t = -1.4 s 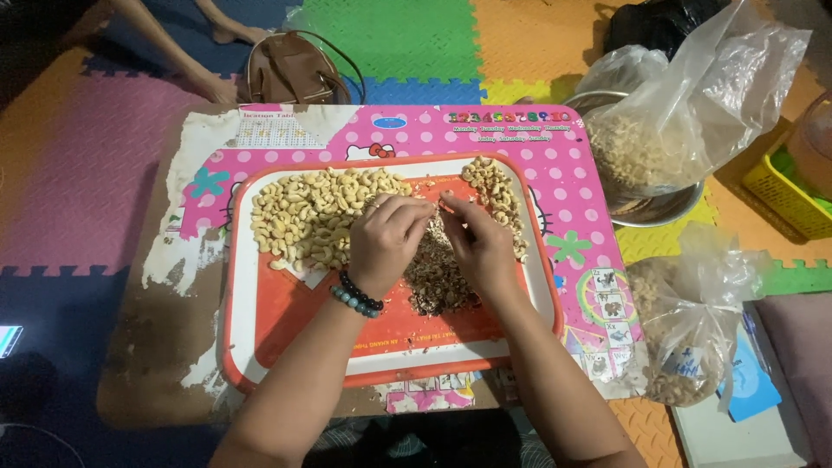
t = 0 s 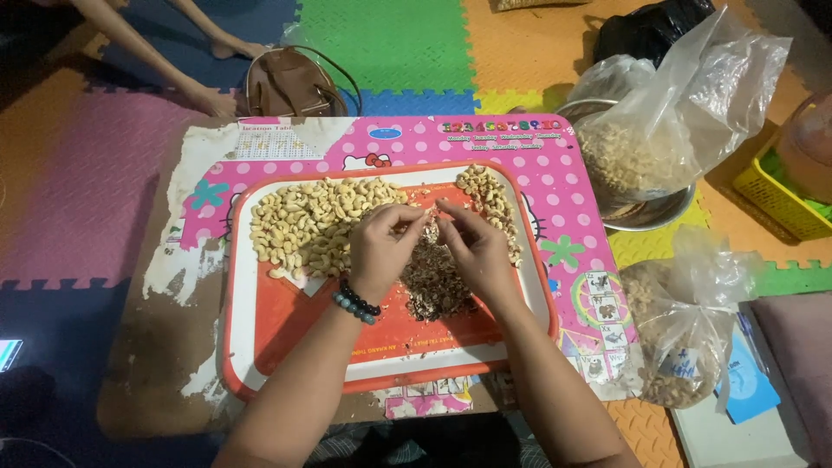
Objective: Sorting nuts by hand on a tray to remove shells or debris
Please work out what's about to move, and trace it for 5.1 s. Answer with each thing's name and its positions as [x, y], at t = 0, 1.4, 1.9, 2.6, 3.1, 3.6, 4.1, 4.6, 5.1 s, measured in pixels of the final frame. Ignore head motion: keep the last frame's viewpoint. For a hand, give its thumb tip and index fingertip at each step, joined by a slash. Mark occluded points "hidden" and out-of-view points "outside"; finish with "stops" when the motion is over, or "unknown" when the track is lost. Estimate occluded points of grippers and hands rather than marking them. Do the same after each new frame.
left hand: [423, 219]/[422, 217] [400, 220]/[404, 213] [399, 221]/[410, 203] [417, 208]/[418, 200] [419, 212]/[420, 210] [419, 214]/[425, 213] [419, 213]/[424, 215] [417, 215]/[422, 216] [412, 218]/[413, 213]
right hand: [439, 222]/[437, 202] [456, 208]/[447, 183] [427, 199]/[424, 170] [447, 211]/[440, 192] [430, 223]/[426, 205] [434, 218]/[429, 207] [430, 225]/[427, 210] [427, 226]/[422, 212] [466, 198]/[464, 182]

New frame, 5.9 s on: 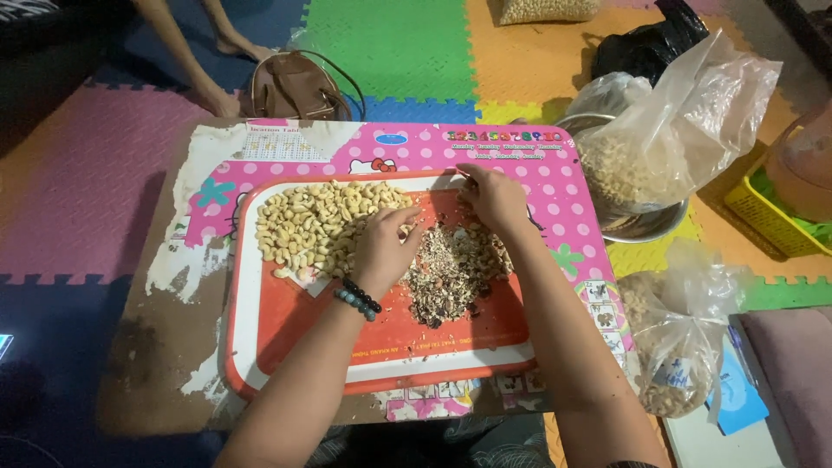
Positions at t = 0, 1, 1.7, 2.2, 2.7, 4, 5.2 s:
small dark peeling knife: [465, 186] [448, 213] [437, 218] [432, 218] hidden hidden hidden
right hand: [465, 195]/[459, 167] [429, 226]/[436, 183] [433, 222]/[429, 198] [427, 225]/[424, 207] [432, 224]/[424, 209] [437, 214]/[431, 202] [437, 220]/[433, 204]

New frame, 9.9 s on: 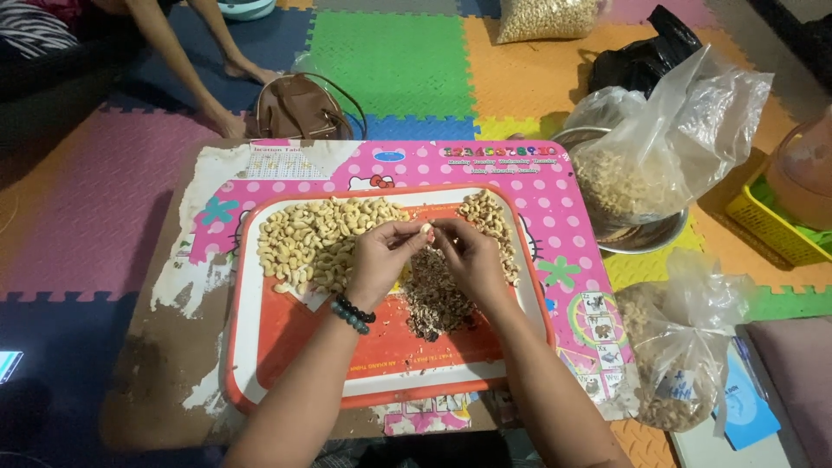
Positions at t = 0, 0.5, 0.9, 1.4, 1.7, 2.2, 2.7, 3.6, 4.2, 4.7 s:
left hand: [428, 236]/[422, 225] [424, 232]/[421, 221] [422, 231]/[418, 223] [418, 230]/[418, 221] [414, 228]/[417, 214] [422, 237]/[419, 223] [419, 235]/[418, 224] [416, 239]/[415, 230] [419, 239]/[415, 228] [395, 231]/[397, 219]
right hand: [436, 236]/[432, 227] [429, 236]/[426, 219] [434, 236]/[428, 224] [432, 237]/[426, 225] [430, 236]/[426, 220] [429, 243]/[422, 229] [428, 239]/[422, 224] [431, 240]/[422, 225] [431, 241]/[422, 228] [501, 194]/[498, 179]

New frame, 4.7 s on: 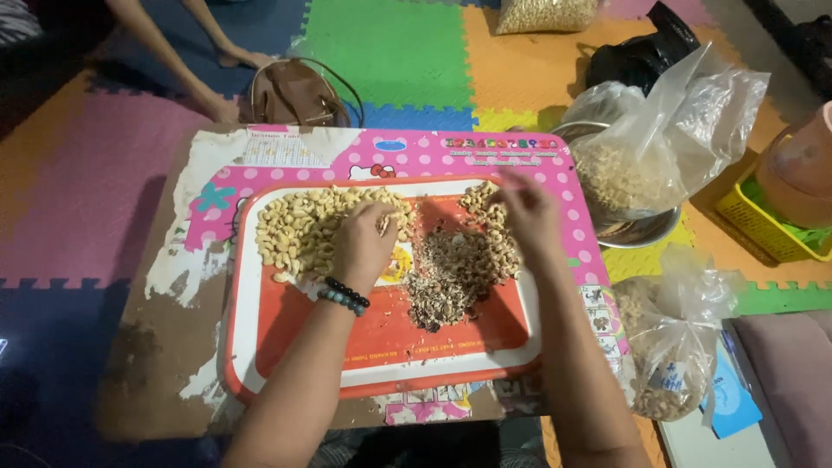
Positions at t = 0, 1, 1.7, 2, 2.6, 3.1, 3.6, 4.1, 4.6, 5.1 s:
small dark peeling knife: hidden [496, 185] [453, 220] [453, 200] [440, 220] [441, 223] hidden hidden hidden hidden
left hand: [393, 221]/[396, 210] [420, 235]/[424, 226] [437, 233]/[439, 218] [419, 217]/[419, 209] [425, 216]/[424, 202] [426, 218]/[426, 206] [426, 217]/[426, 209] [425, 217]/[425, 208] [431, 222]/[429, 213] [431, 218]/[431, 206]
right hand: [502, 185]/[499, 170] [483, 191]/[481, 157] [454, 236]/[441, 192] [435, 212]/[442, 171] [436, 225]/[434, 199] [433, 228]/[432, 201] [432, 228]/[434, 211] [435, 227]/[435, 205] [435, 225]/[435, 211] [434, 225]/[436, 203]

